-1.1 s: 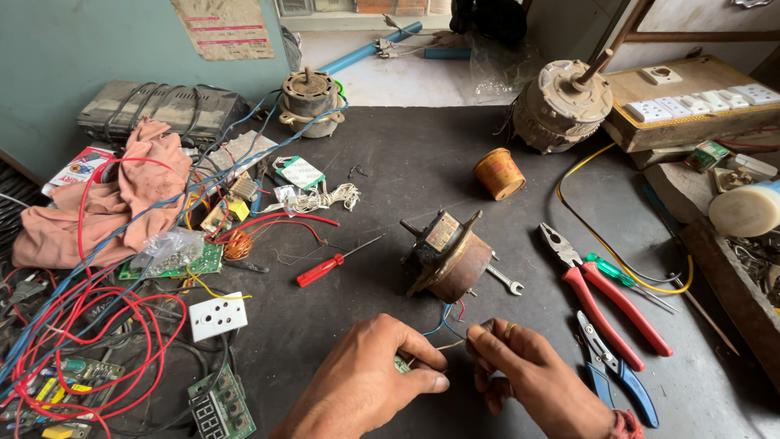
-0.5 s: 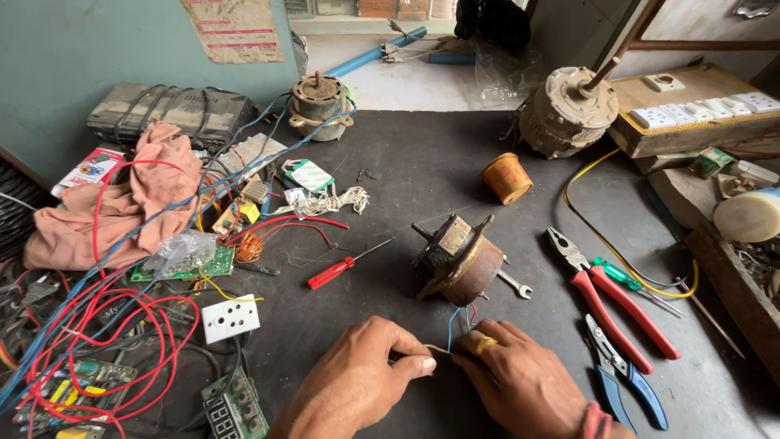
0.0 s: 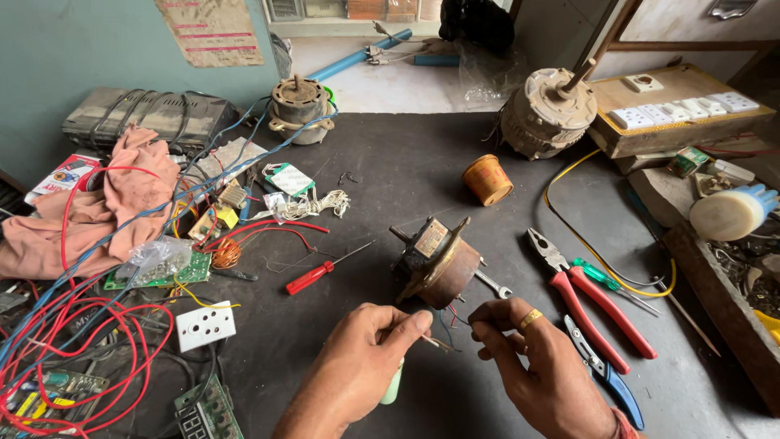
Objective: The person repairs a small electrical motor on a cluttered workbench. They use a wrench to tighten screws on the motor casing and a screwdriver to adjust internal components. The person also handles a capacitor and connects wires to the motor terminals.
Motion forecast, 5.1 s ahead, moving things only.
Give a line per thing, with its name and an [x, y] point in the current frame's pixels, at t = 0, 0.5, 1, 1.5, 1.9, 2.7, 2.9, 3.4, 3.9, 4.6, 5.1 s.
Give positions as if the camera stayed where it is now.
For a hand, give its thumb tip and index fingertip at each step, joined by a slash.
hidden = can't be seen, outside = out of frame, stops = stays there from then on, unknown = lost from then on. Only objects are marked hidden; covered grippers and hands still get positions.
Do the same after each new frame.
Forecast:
pale green capacitor with wire leads: [392, 382] [437, 351] [443, 353] [449, 356] [449, 356] [437, 342] [438, 340] [436, 341] [454, 349] [449, 348] [444, 349]
left hand: [427, 315]/[414, 336] [435, 306]/[427, 309] [441, 317]/[442, 308] [450, 327]/[444, 319] [453, 332]/[443, 312] [455, 338]/[453, 326] [455, 333]/[450, 326] [449, 333]/[444, 327] [457, 321]/[448, 325] [451, 319]/[447, 315] [447, 321]/[444, 313]
right hand: [479, 335]/[475, 319] [475, 334]/[468, 297] [452, 378]/[440, 348] [473, 344]/[474, 312] [471, 343]/[472, 312] [479, 327]/[481, 315] [478, 322]/[479, 315] [470, 331]/[461, 315] [484, 319]/[472, 319] [466, 344]/[458, 335] [466, 335]/[465, 321]

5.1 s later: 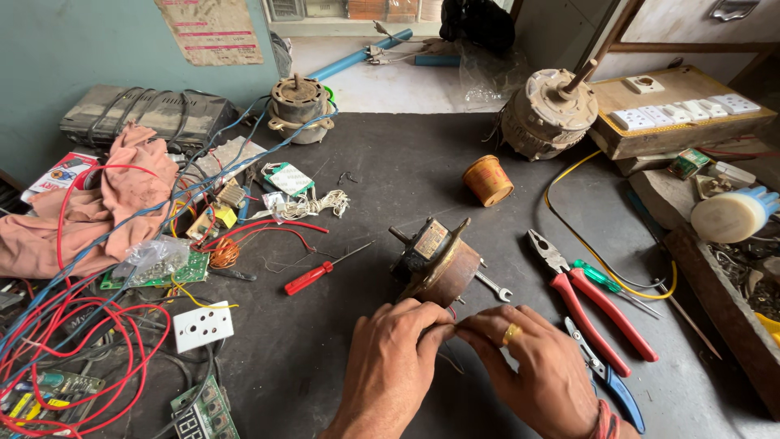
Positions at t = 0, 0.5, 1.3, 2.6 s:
right hand: [469, 339]/[467, 325] [474, 343]/[473, 313] [473, 344]/[471, 328] [475, 326]/[480, 335]

